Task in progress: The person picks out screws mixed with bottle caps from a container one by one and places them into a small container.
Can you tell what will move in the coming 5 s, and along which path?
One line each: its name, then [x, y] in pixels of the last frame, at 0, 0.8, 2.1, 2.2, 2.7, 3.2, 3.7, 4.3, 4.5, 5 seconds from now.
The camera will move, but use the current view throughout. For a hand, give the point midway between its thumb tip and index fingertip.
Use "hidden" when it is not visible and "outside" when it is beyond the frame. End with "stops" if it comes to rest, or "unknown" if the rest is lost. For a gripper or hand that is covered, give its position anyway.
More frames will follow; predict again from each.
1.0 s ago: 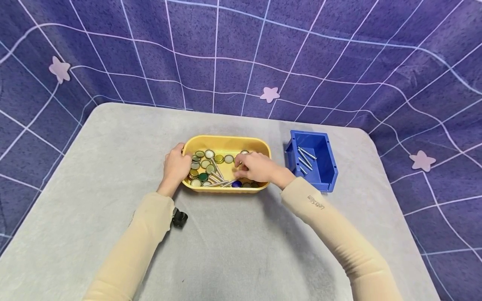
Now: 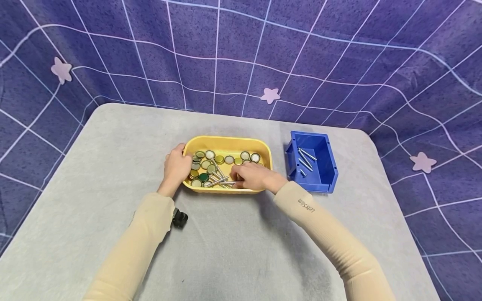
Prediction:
long silver screw: [227, 183] [228, 172] [238, 154] [239, 152] [246, 144] [264, 129] [288, 125] [305, 132] [308, 136] [309, 157]
right hand: [229, 183] [227, 179] [235, 160] [237, 160] [243, 153] [260, 137] [282, 134] [299, 141] [301, 145] [307, 151]

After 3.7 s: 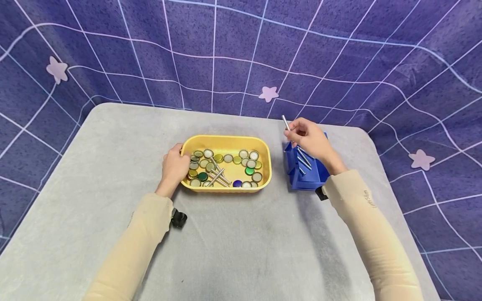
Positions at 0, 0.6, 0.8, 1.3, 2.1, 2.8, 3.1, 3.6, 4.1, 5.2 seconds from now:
long silver screw: [287, 124] [304, 131] [307, 135] [308, 155] [311, 160] stops
long silver screw: [215, 178] [215, 178] [215, 178] [215, 178] [215, 178] [215, 178] [215, 178] [215, 178] [215, 182] [224, 171]
right hand: [281, 133] [297, 139] [300, 143] [305, 149] [283, 140] [230, 158] [213, 165] [206, 178] [214, 183] [228, 175]

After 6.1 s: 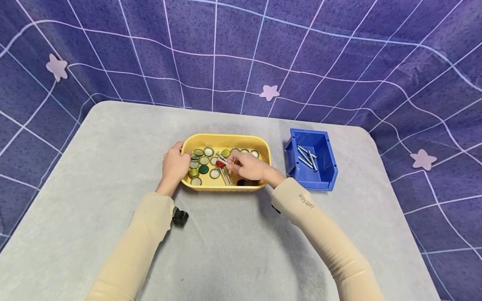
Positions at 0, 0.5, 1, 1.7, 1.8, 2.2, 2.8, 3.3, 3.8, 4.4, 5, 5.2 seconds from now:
long silver screw: [224, 161] [226, 159] [229, 155] [244, 143] [246, 142] [255, 138] [276, 133] [296, 133] [306, 140] [311, 154] [307, 174] [307, 174]
right hand: [223, 167] [225, 164] [228, 160] [241, 149] [243, 148] [252, 144] [272, 140] [292, 139] [303, 145] [303, 145] [279, 137] [267, 139]

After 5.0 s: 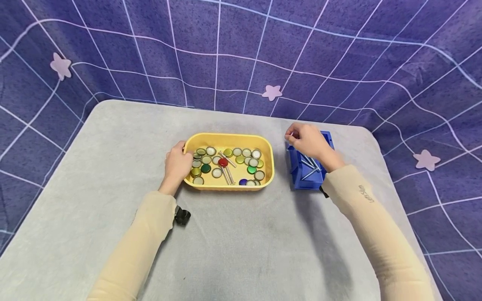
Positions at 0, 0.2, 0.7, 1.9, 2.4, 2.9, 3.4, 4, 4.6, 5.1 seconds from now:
long silver screw: [226, 176] [226, 176] [226, 176] [228, 170] [228, 169] [229, 168] [229, 163] [231, 162] [235, 153] [241, 146]
right hand: [282, 137] [269, 139] [235, 157] [228, 174] [227, 173] [229, 171] [230, 167] [231, 165] [235, 157] [240, 152]

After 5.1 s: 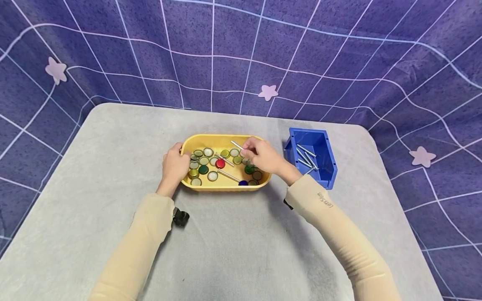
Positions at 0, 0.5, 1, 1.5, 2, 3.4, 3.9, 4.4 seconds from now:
long silver screw: [238, 146] [250, 138] [263, 134] [282, 132] [297, 132] hidden hidden [301, 165]
right hand: [237, 152] [249, 146] [260, 141] [279, 139] [295, 139] [281, 137] [249, 149] [229, 166]

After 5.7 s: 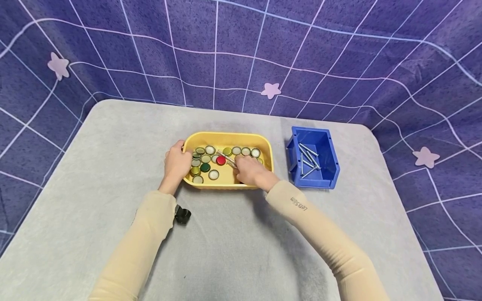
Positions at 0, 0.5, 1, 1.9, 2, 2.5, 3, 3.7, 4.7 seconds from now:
long silver screw: [233, 166] [234, 164] [231, 161] [229, 158] [228, 156] [232, 151] [240, 144] [251, 138] [289, 130]
right hand: [232, 170] [233, 174] [230, 168] [227, 166] [226, 165] [229, 156] [236, 150] [247, 145] [284, 137]

